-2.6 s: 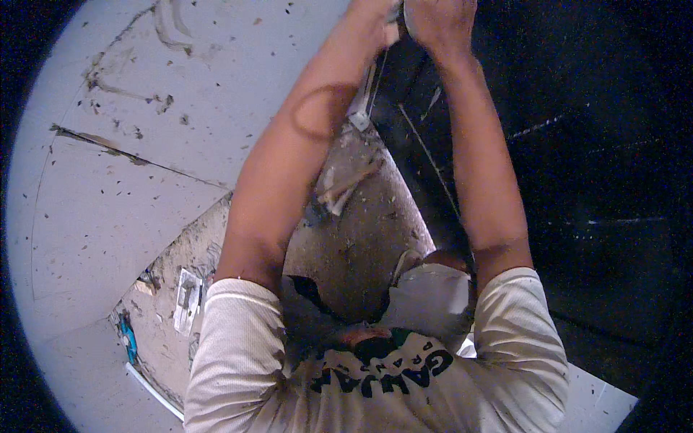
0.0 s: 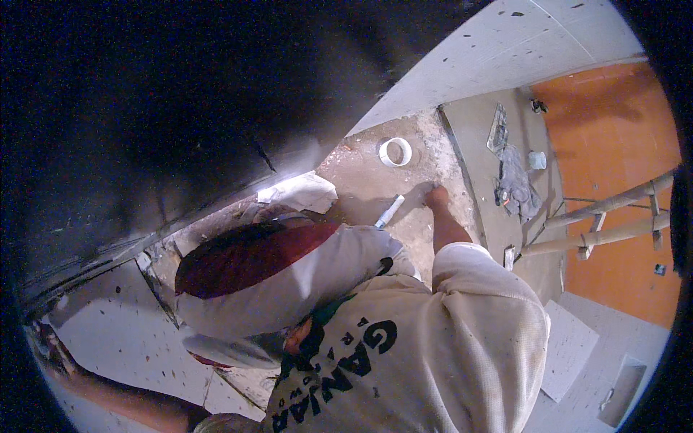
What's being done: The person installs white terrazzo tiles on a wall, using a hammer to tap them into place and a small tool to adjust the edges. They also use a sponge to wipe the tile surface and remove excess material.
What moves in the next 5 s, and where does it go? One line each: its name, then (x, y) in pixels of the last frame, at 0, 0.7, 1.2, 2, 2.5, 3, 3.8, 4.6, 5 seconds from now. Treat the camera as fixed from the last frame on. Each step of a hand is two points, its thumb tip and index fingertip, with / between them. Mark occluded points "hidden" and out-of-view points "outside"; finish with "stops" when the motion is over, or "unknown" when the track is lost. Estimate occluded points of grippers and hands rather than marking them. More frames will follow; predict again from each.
mortar-covered putty knife: hidden (37, 322) (39, 308) (39, 297) (38, 291) (36, 274) (41, 278) (57, 278) (157, 320)
small tile chip: hidden hidden (102, 309) hidden hidden hidden (35, 314) (49, 328) (83, 336)
lump of gray mortar: hidden hidden hidden hidden (50, 313) (47, 299) (53, 300) (63, 294) hidden
right hand: (427, 194)/(434, 190) (352, 193)/(353, 187) (100, 303)/(96, 298) unknown

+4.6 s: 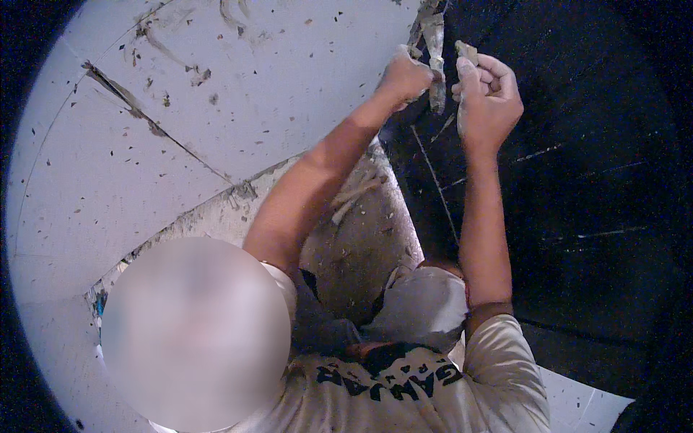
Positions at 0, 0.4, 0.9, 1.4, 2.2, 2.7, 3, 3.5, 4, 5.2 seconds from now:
mortar-covered putty knife: (435, 56) (346, 153) (271, 218) (266, 253) (266, 253) (266, 253) (266, 253) (266, 253) (266, 253) (273, 224)
small tile chip: (467, 52) (409, 72) hidden hidden hidden hidden hidden hidden hidden hidden
pointed tile shard: hidden hidden hidden hidden hidden hidden hidden (144, 264) (199, 205) (413, 17)
lump of gray mortar: (415, 52) hidden hidden hidden hidden hidden hidden hidden (182, 209) hidden
left hand: (435, 76)/(417, 59) (337, 170)/(334, 152) (272, 239)/(262, 225) (257, 252)/(249, 249) (159, 313)/(156, 319) (142, 306)/(135, 311) (147, 299)/(138, 305) (143, 273)/(137, 264) (197, 215)/(181, 206) (291, 229)/(275, 210)
right hand: (464, 63)/(477, 60) (412, 83)/(420, 75) (359, 168)/(360, 162) (339, 182)/(339, 174) (350, 202)/(349, 197) (337, 221)/(329, 209) (341, 213)/(338, 206) (271, 233)/(267, 220) (206, 209)/(202, 194) (451, 5)/outside

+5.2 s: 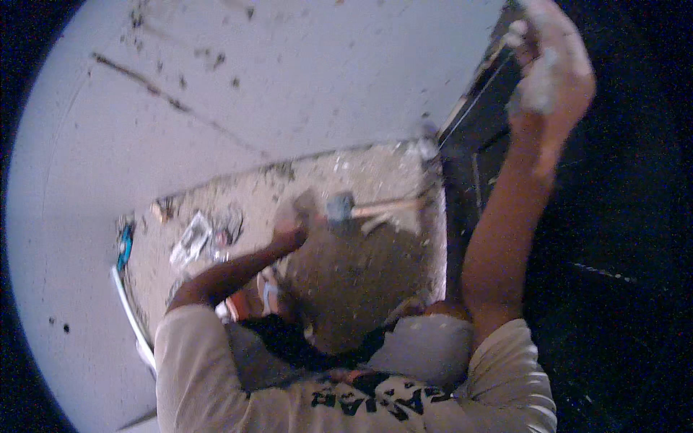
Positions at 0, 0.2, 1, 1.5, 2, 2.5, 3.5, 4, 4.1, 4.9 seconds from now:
mortar-covered putty knife: (302, 211) (291, 224) (460, 91) (514, 54) (520, 43) (506, 26) (467, 1) (479, 13) (480, 15) (483, 38)
pointed tile shard: (478, 6) outside hidden hidden hidden hidden outside stops
lump of gray mortar: hidden hidden (425, 84) (475, 67) (490, 58) hidden hidden hidden hidden (479, 57)
left hand: (319, 222)/(309, 198) (288, 242)/(280, 220) (451, 134)/(444, 113) (510, 86)/(485, 77) (524, 63)/(511, 67) (514, 42)/(507, 50) (504, 22)/(499, 31) (517, 32)/(512, 40) (519, 35)/(513, 42) (518, 66)/(500, 69)
right hand: (539, 1)/outside (545, 15)/(542, 6) unknown

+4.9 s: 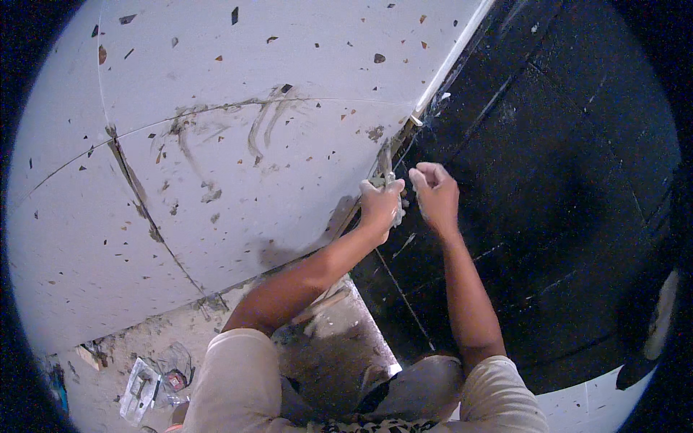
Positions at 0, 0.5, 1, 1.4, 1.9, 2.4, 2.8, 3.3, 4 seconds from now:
mortar-covered putty knife: (389, 175) (403, 186) (411, 167) (406, 185) (383, 144) (247, 155) (275, 320) (292, 372) (292, 372)
lump of gray mortar: (377, 182) (377, 190) (357, 196) (348, 185) (318, 180) (317, 206) (303, 203) (313, 188) (322, 177)
left hand: (403, 182)/(389, 185) (401, 198)/(387, 195) (376, 205)/(357, 194) (367, 194)/(352, 181) (337, 188)/(324, 173) (334, 215)/(322, 192) (320, 220)/(302, 195) (335, 189)/(323, 157) (346, 188)/(329, 164)
right hand: (413, 174)/(419, 169) (400, 205)/(406, 187) (402, 198)/(412, 172) (406, 209)/(408, 195) (398, 154)/(384, 158) (269, 153)/(261, 160) (265, 285)/(259, 272) (314, 329)/(309, 316) (322, 312)/(325, 305)

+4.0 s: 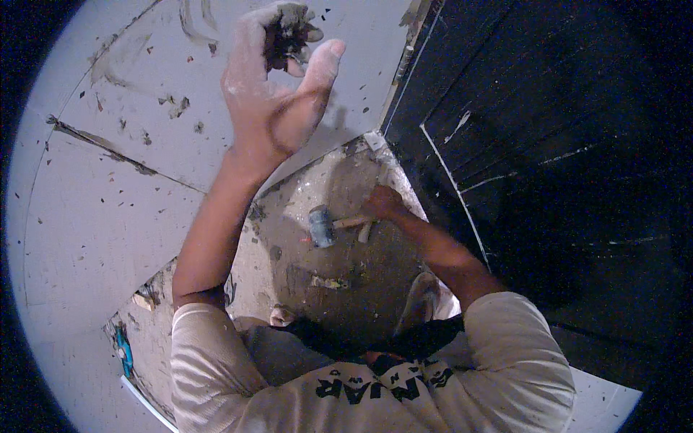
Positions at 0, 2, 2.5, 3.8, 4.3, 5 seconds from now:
pointed tile shard: outside outside outside outside (407, 25) outside
lump of gray mortar: (290, 37) outside outside outside (361, 12) outside
metal hammer with wooden handle: (368, 225) (458, 26) (459, 31) (468, 53) (456, 70) (476, 65)
left hand: (335, 44)/(298, 17) outside outside outside (395, 22)/(375, 15) outside
right hand: (370, 207)/(374, 199) (433, 26)/(452, 27) (436, 30)/(455, 31) (444, 49)/(457, 46) (435, 65)/(447, 60) (456, 56)/(466, 52)

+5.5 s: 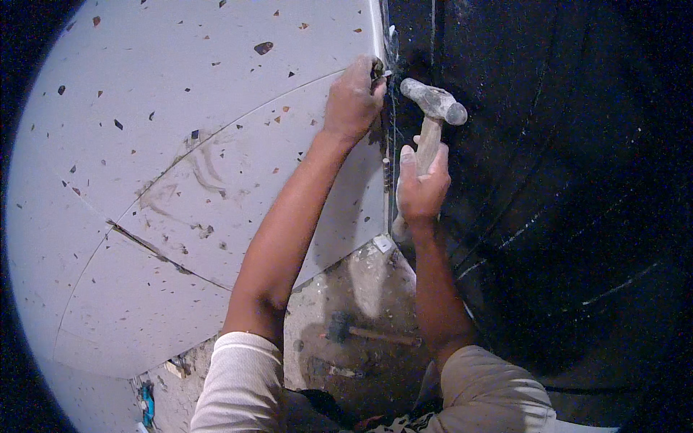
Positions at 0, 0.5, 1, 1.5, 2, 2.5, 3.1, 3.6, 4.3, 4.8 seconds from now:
lump of gray mortar: (377, 69) (342, 259) hidden hidden hidden hidden hidden hidden hidden hidden
metal hammer with wooden handle: (427, 147) (388, 226) (372, 287) (381, 299) (381, 299) (381, 299) (381, 299) hidden hidden hidden
black door: (547, 195) (547, 195) (547, 195) (547, 195) (547, 195) (547, 195) (559, 120) (456, 9) (249, 36) (191, 57)
left hand: (382, 83)/(373, 71) (345, 270)/(338, 254) (318, 311)/(314, 299) (338, 359)/(331, 328) (255, 399)/(251, 384) outside outside unknown
right hand: (408, 151)/(420, 141) (376, 233)/(396, 223) (372, 294)/(382, 281) (401, 358)/(410, 350) outside unknown

